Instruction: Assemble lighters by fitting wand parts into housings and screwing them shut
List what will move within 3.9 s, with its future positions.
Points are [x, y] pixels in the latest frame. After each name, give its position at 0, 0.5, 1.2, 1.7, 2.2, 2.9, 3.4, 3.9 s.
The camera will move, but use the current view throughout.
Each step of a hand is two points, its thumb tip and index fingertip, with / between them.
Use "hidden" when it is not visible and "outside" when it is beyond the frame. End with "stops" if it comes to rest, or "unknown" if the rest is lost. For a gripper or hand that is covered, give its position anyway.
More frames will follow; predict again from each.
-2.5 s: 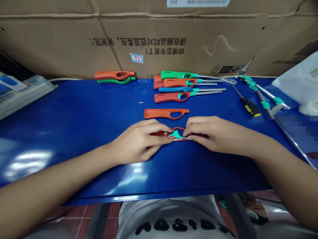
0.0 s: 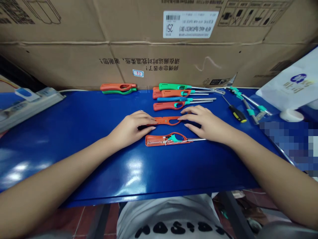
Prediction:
orange lighter housing cover: [164, 121] [167, 125] [167, 139] stops
left hand: [155, 128]/[159, 125] [159, 131]/[162, 121] [160, 146]/[159, 139] [158, 146]/[159, 140] stops
right hand: [186, 124]/[179, 121] [183, 122]/[180, 118] [177, 144]/[173, 134] stops

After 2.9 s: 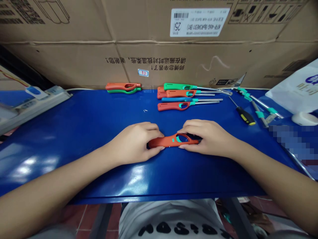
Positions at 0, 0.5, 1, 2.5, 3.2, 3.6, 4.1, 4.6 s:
orange lighter body with metal wand and teal trigger: [173, 143] [173, 143] [173, 142] [174, 143] [173, 139] [173, 138] [174, 138] [173, 130]
orange lighter housing cover: [171, 141] [171, 141] [170, 140] [171, 142] [172, 135] [172, 135] [173, 136] [172, 129]
left hand: [159, 147]/[163, 142] [160, 146]/[162, 142] [161, 146]/[164, 141] [163, 148]/[163, 144] [164, 141]/[167, 133] [165, 140]/[169, 134] [167, 141]/[169, 137] [163, 133]/[164, 130]
right hand: [182, 145]/[179, 137] [181, 146]/[178, 138] [182, 145]/[178, 137] [181, 147]/[177, 138] [183, 142]/[178, 136] [183, 142]/[176, 136] [183, 140]/[177, 139] [189, 132]/[186, 131]

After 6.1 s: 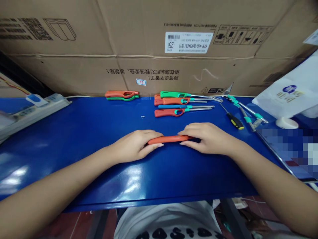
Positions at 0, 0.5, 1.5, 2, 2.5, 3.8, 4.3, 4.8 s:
orange lighter body with metal wand and teal trigger: [169, 139] [171, 139] [168, 127] [169, 133] [167, 135] [168, 136] [175, 135] [174, 136]
orange lighter housing cover: [168, 138] [169, 138] [165, 127] [167, 133] [164, 136] [165, 136] [172, 135] [171, 136]
black and yellow screwdriver: [234, 121] [234, 121] [234, 121] [234, 121] [234, 121] [234, 121] [247, 109] [263, 93]
left hand: [163, 146]/[167, 140] [162, 145]/[168, 138] [155, 134]/[159, 128] [158, 140]/[163, 134] [164, 141]/[161, 144] [162, 143]/[165, 134] [160, 140]/[161, 133] [159, 141]/[161, 134]
right hand: [182, 144]/[179, 139] [181, 141]/[180, 139] [202, 121]/[202, 122] [187, 132]/[185, 130] [185, 138]/[180, 134] [186, 134]/[183, 134] [200, 123]/[201, 118] [246, 96]/[247, 98]

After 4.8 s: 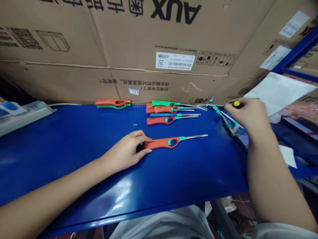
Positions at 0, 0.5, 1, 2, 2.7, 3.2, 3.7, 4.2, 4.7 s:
orange lighter body with metal wand and teal trigger: [165, 143] [166, 148] [163, 150] [165, 148] stops
black and yellow screwdriver: [236, 104] [160, 96] [126, 113] [185, 121] [187, 125] [190, 127] [186, 131] stops
small silver screw: [134, 125] [134, 125] [134, 125] [156, 135] [159, 139] [158, 148] [161, 154] stops
left hand: [151, 149]/[153, 142] [153, 155]/[155, 146] [154, 157]/[155, 148] [157, 146]/[160, 147] [156, 143]/[157, 140] [156, 152]/[158, 152] [158, 157]/[159, 156] stops
right hand: [224, 106]/[225, 108] [163, 87]/[168, 95] [137, 110]/[140, 110] [196, 112]/[190, 115] [198, 117]/[190, 120] [199, 117]/[192, 121] [195, 124]/[190, 125] [197, 123]/[191, 125] [198, 123]/[192, 124]

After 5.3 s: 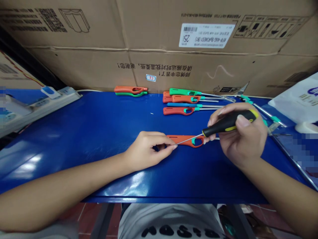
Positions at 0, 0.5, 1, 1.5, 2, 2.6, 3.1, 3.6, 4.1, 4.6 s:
orange lighter body with metal wand and teal trigger: [186, 140] [186, 140] [186, 140] [186, 142] [189, 147] [188, 147] [187, 148] [191, 147] stops
orange lighter housing cover: [184, 139] [184, 139] [184, 139] [184, 141] [188, 146] [186, 147] [185, 147] [189, 146] stops
black and yellow screwdriver: [226, 123] [220, 130] [214, 129] [221, 118] [207, 125] [204, 129] [185, 119] [190, 123] [197, 126] [198, 133]
left hand: [176, 146]/[176, 149] [176, 154]/[177, 154] [177, 155]/[179, 151] [170, 148]/[178, 136] [181, 160]/[183, 145] [182, 160]/[182, 144] [181, 160]/[184, 145] [177, 156]/[185, 145] stops
right hand: [233, 118]/[223, 115] [211, 138]/[230, 113] [200, 143]/[226, 115] [202, 132]/[238, 102] [196, 138]/[219, 109] [194, 140]/[210, 112] [180, 132]/[176, 103] [193, 128]/[179, 108] [194, 128]/[188, 113] [191, 134]/[186, 117]

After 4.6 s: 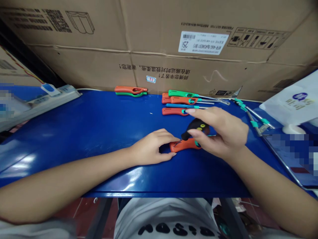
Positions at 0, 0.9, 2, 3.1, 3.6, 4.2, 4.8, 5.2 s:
orange lighter body with metal wand and teal trigger: [187, 144] [187, 145] [187, 145] [179, 146] [183, 145] [187, 144] [185, 144] [184, 145]
orange lighter housing cover: [186, 143] [185, 144] [185, 144] [178, 146] [183, 145] [186, 143] [184, 144] [183, 144]
black and yellow screwdriver: [194, 129] [189, 121] [196, 129] [186, 138] [196, 133] [189, 124] [192, 129] [192, 130]
right hand: [188, 131]/[183, 114] [192, 122]/[181, 107] [189, 127]/[186, 114] [184, 141]/[176, 132] [186, 133]/[184, 125] [195, 126]/[182, 104] [186, 133]/[183, 122] [185, 136]/[183, 124]

